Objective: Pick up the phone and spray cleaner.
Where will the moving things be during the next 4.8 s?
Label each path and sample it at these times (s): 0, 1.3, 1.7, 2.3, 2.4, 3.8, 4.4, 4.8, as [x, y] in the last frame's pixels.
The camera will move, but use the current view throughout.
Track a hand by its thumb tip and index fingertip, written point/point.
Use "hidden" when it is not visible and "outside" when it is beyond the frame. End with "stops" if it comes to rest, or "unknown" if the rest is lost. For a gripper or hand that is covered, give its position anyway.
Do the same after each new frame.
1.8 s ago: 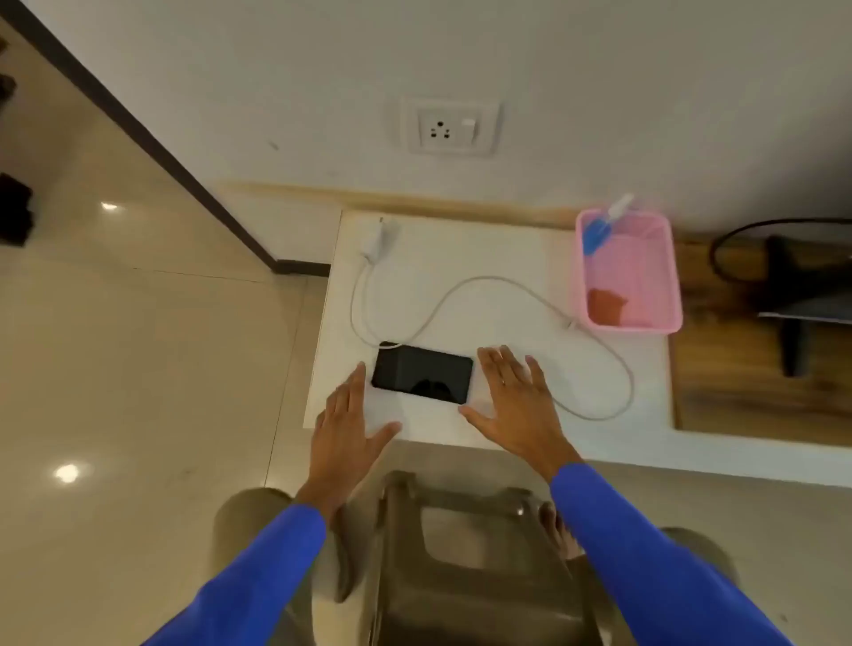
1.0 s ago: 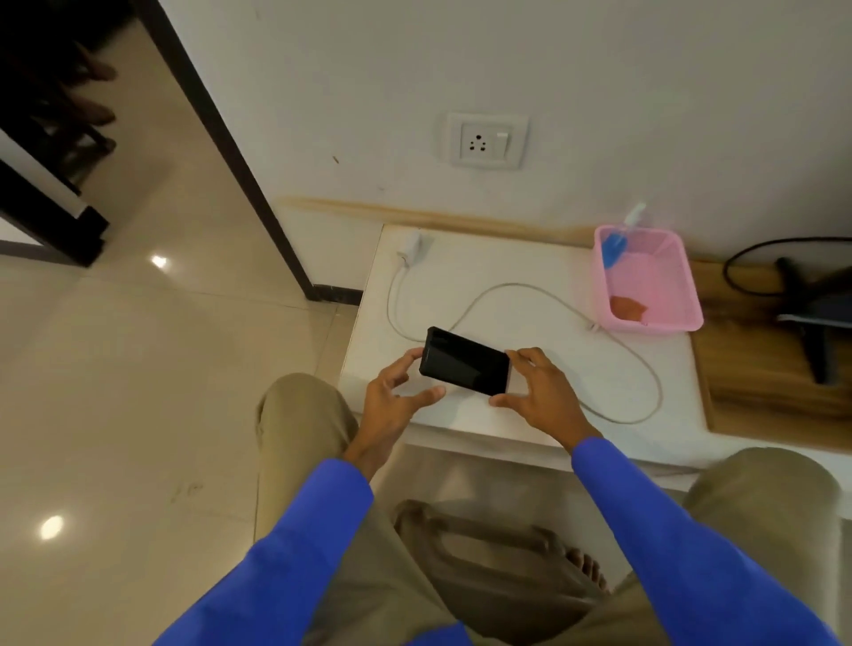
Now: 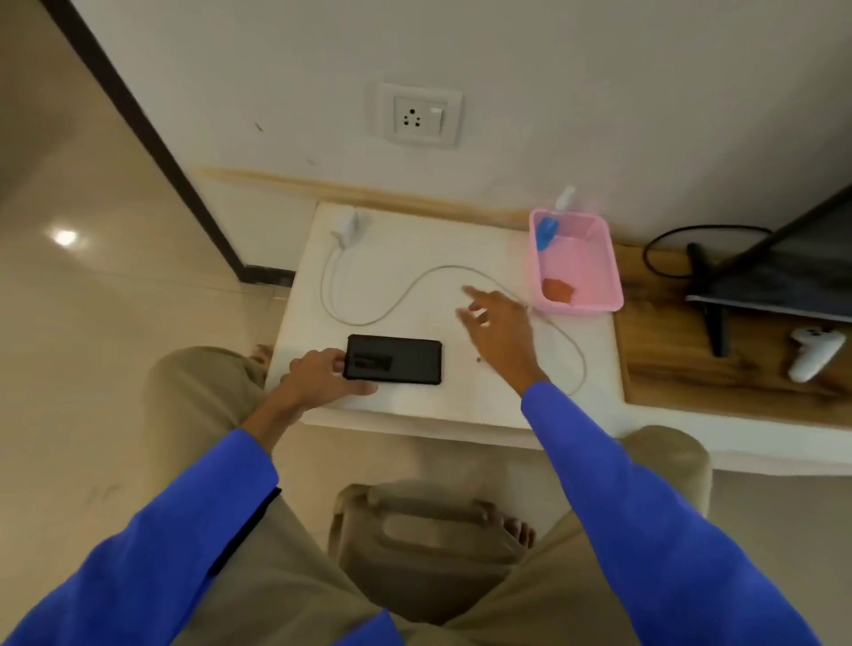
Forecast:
small blue spray bottle: [549, 228] [437, 368] [430, 421] [431, 393] [431, 389] [493, 409] [508, 384] [478, 392]
clear plastic bottle cap: [566, 196] [428, 320] [389, 375] [403, 377] [407, 372] [405, 315] hidden hidden
left hand: [379, 385]/[348, 363] [364, 310]/[352, 306] [394, 357]/[399, 356] [399, 370]/[403, 364] [401, 366]/[405, 360] [423, 322]/[416, 314] [427, 318]/[417, 302] [359, 388]/[331, 361]
right hand: [458, 311]/[464, 287] [428, 314]/[416, 325] [386, 372]/[385, 384] [400, 383]/[406, 398] [404, 378]/[413, 395] [496, 367]/[489, 351] [497, 371]/[503, 340] [461, 379]/[469, 344]

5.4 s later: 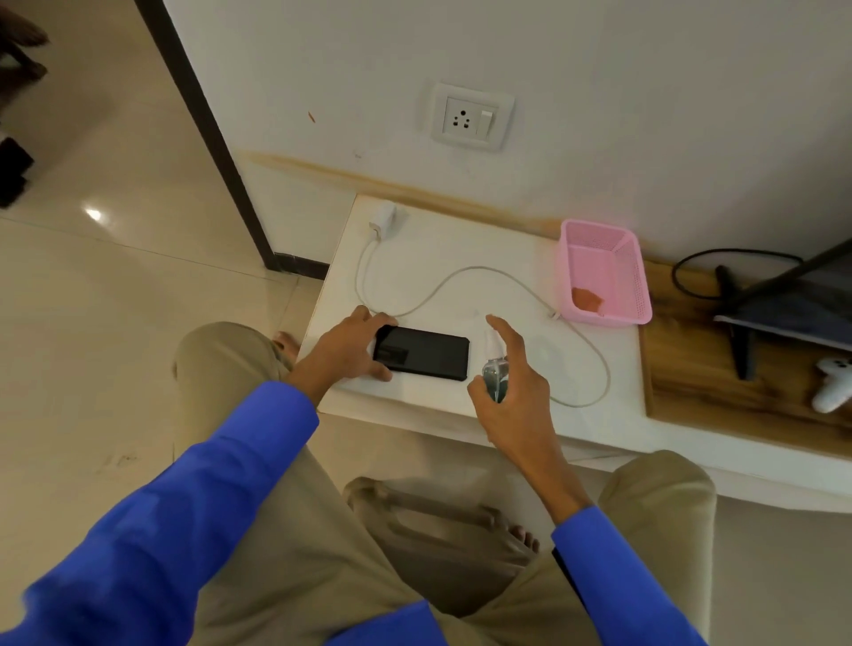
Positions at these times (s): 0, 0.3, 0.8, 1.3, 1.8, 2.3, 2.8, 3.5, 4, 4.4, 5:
black smartphone: [421, 353] [425, 352] [398, 357] [395, 357] [398, 356] [406, 355] [410, 356] [408, 357] [410, 357] [410, 356] [418, 364]
small blue spray bottle: [495, 376] [499, 362] [447, 381] [437, 380] [428, 375] [458, 370] [493, 354] [469, 352] [467, 360] [477, 359] [527, 392]
left hand: [392, 377]/[391, 321] [396, 374]/[397, 322] [379, 387]/[366, 336] [381, 389]/[370, 336] [382, 386]/[370, 334] [382, 385]/[371, 333] [384, 388]/[375, 333] [383, 385]/[375, 333] [382, 385]/[375, 332] [383, 385]/[374, 331] [389, 389]/[388, 335]
right hand: [481, 377]/[493, 317] [476, 351]/[495, 300] [428, 371]/[439, 324] [423, 384]/[434, 324] [418, 383]/[422, 322] [438, 384]/[486, 312] [478, 358]/[495, 291] [459, 357]/[468, 300] [456, 364]/[464, 310] [469, 365]/[479, 304] [506, 389]/[526, 368]

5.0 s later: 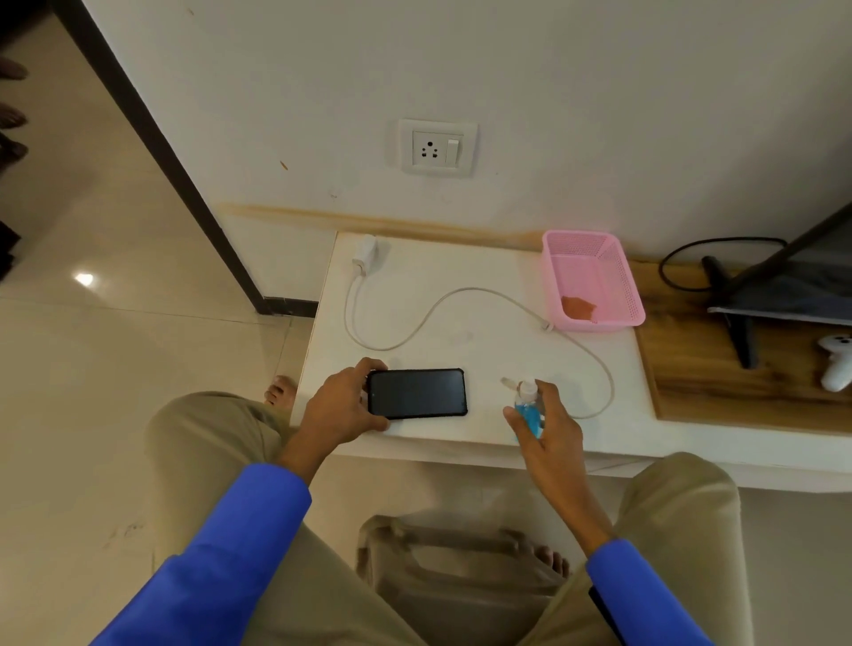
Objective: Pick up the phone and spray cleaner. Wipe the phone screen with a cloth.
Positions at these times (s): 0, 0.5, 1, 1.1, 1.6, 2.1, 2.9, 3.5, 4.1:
black smartphone: [417, 393] [430, 407] stops
small blue spray bottle: [528, 410] [542, 399] [575, 391] [579, 394] [577, 408] [494, 401] [496, 384] [581, 232] [567, 250]
clear plastic bottle cap: [461, 336] [465, 333] [469, 331] [470, 330] [478, 343] [454, 349] [472, 342] [605, 198] [588, 219]
left hand: [390, 423]/[382, 369] [422, 398]/[381, 347] [465, 338]/[468, 313] [459, 337]/[466, 323] [469, 355]/[462, 349] [454, 340]/[457, 346] [433, 317]/[467, 325] [418, 339]/[424, 332] [425, 334]/[433, 329]
right hand: [507, 410]/[524, 385] [522, 396]/[541, 374] [552, 390]/[570, 371] [557, 394]/[575, 374] [554, 399]/[578, 374] [468, 411]/[489, 367] [471, 383]/[497, 361] [579, 223]/[593, 221] [573, 239]/[592, 233]

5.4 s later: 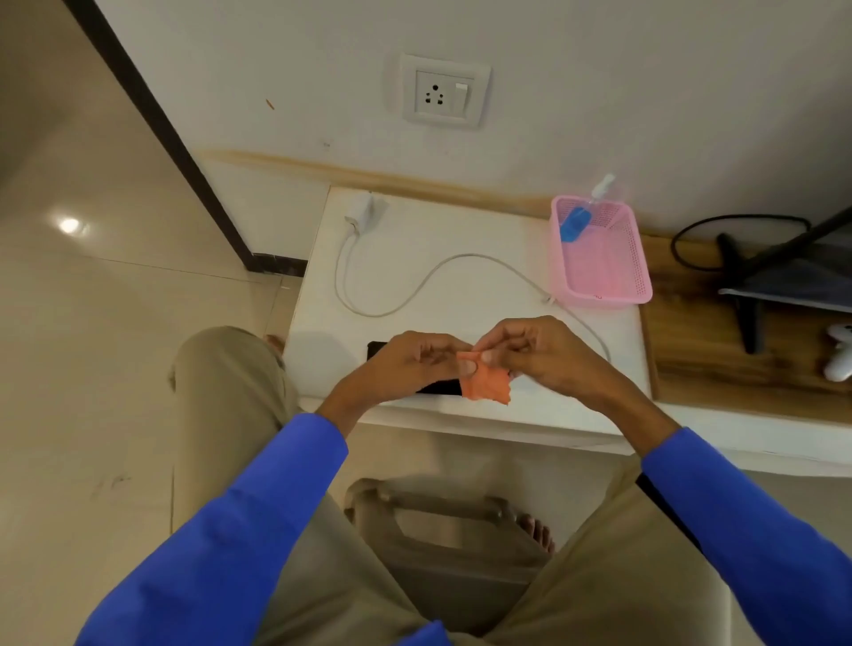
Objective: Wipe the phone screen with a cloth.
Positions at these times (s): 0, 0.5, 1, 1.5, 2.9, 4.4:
black smartphone: [429, 386] [429, 386] [429, 386] [416, 366] [438, 381] [426, 382]
small orange cloth: [485, 377] [452, 345] [428, 361] [484, 354] [466, 400] [465, 358]
left hand: [469, 360]/[478, 358] [437, 339]/[432, 346] [412, 339]/[398, 327] [393, 401]/[376, 332] [420, 418]/[404, 360] [405, 418]/[388, 364]
right hand: [488, 357]/[478, 353] [460, 352]/[455, 357] [438, 378]/[421, 345] [489, 346]/[491, 354] [474, 467]/[460, 413] [475, 380]/[458, 357]

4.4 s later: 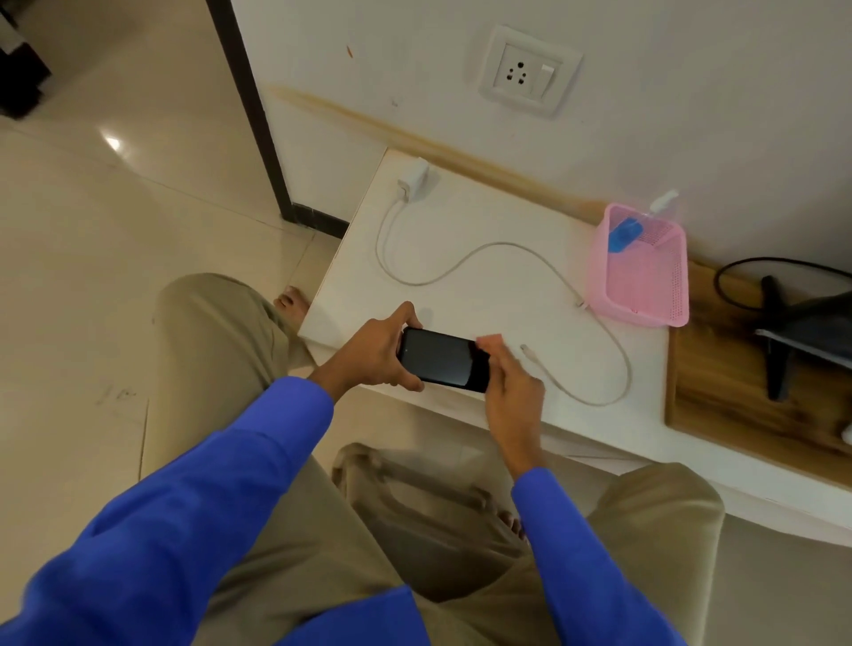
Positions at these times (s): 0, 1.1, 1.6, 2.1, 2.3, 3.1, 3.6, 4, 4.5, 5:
black smartphone: [445, 360] [452, 355] [453, 354] [460, 350] [457, 350] [468, 351] [456, 348] [449, 339] stops
small orange cloth: [490, 342] [500, 372] [496, 369] [443, 358] [502, 366] [465, 361] [509, 363] [414, 349] [415, 346] [417, 320]
left hand: [422, 388]/[415, 332] [430, 386]/[426, 327] [432, 384]/[427, 326] [431, 379]/[418, 328] [433, 384]/[420, 327] [436, 389]/[424, 331] [420, 380]/[418, 321] [412, 360]/[411, 310] [412, 354]/[411, 313] [405, 366]/[406, 306]
right hand: [499, 365]/[487, 338] [496, 406]/[495, 363] [481, 400]/[483, 361] [458, 420]/[435, 368] [487, 413]/[490, 364] [482, 426]/[460, 371] [507, 395]/[500, 354] [413, 411]/[402, 359] [413, 400]/[402, 351] [400, 355]/[405, 312]

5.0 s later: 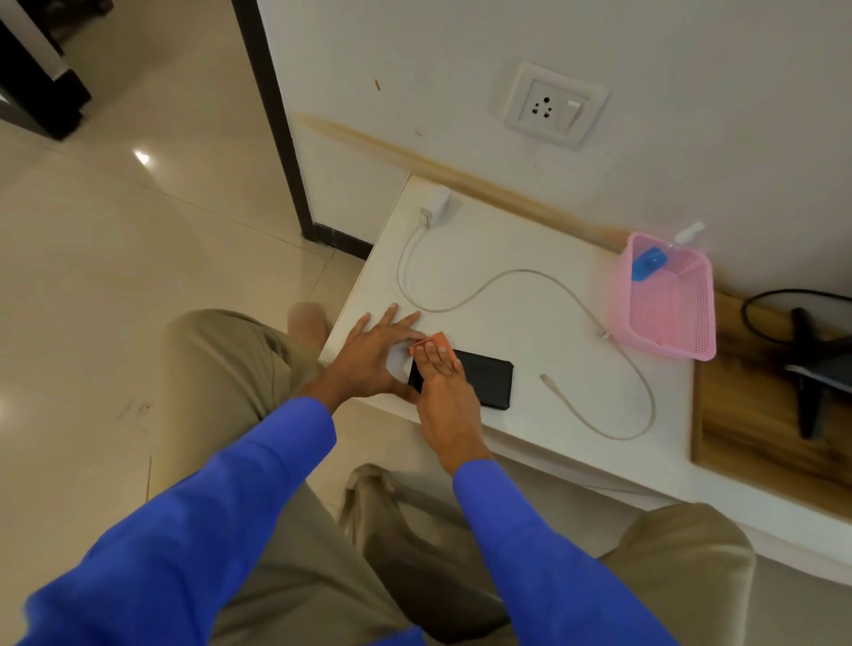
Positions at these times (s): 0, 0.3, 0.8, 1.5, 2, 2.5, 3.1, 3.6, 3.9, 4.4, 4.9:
small orange cloth: [435, 349] [433, 376] [432, 351] [462, 376] [492, 379] [474, 376] [438, 375] [458, 368] [443, 362] [499, 362] [433, 348]
right hand: [417, 384]/[424, 340] [430, 408]/[425, 365] [422, 380]/[422, 334] [439, 433]/[447, 391] [477, 442]/[480, 393] [456, 429]/[460, 382] [433, 436]/[425, 386] [455, 409]/[440, 374] [425, 391]/[425, 356] [487, 386]/[499, 347] [424, 391]/[415, 350]

